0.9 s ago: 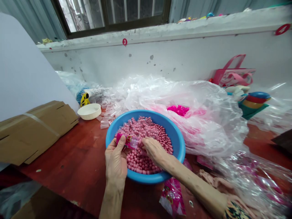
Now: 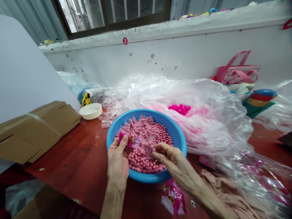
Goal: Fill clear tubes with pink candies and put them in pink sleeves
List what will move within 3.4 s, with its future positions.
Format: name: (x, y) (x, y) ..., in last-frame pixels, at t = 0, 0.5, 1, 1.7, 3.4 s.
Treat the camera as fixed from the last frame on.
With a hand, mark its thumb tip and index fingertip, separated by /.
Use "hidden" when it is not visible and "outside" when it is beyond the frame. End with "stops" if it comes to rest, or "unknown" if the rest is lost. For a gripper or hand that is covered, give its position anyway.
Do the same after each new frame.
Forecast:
pink printed plastic sleeve: (129, 141) (137, 147) (142, 147) (178, 170) hidden
clear packet of pink candies: (149, 148) (154, 146) (152, 141) (144, 139) (149, 142)
left hand: (129, 135)/(125, 135) (145, 142)/(141, 139) (155, 143)/(149, 140) (144, 139)/(139, 138) (151, 140)/(146, 140)
right hand: (153, 151)/(152, 155) (158, 150)/(155, 147) (156, 149)/(152, 145) (181, 174)/(192, 191) (173, 114)/(168, 112)

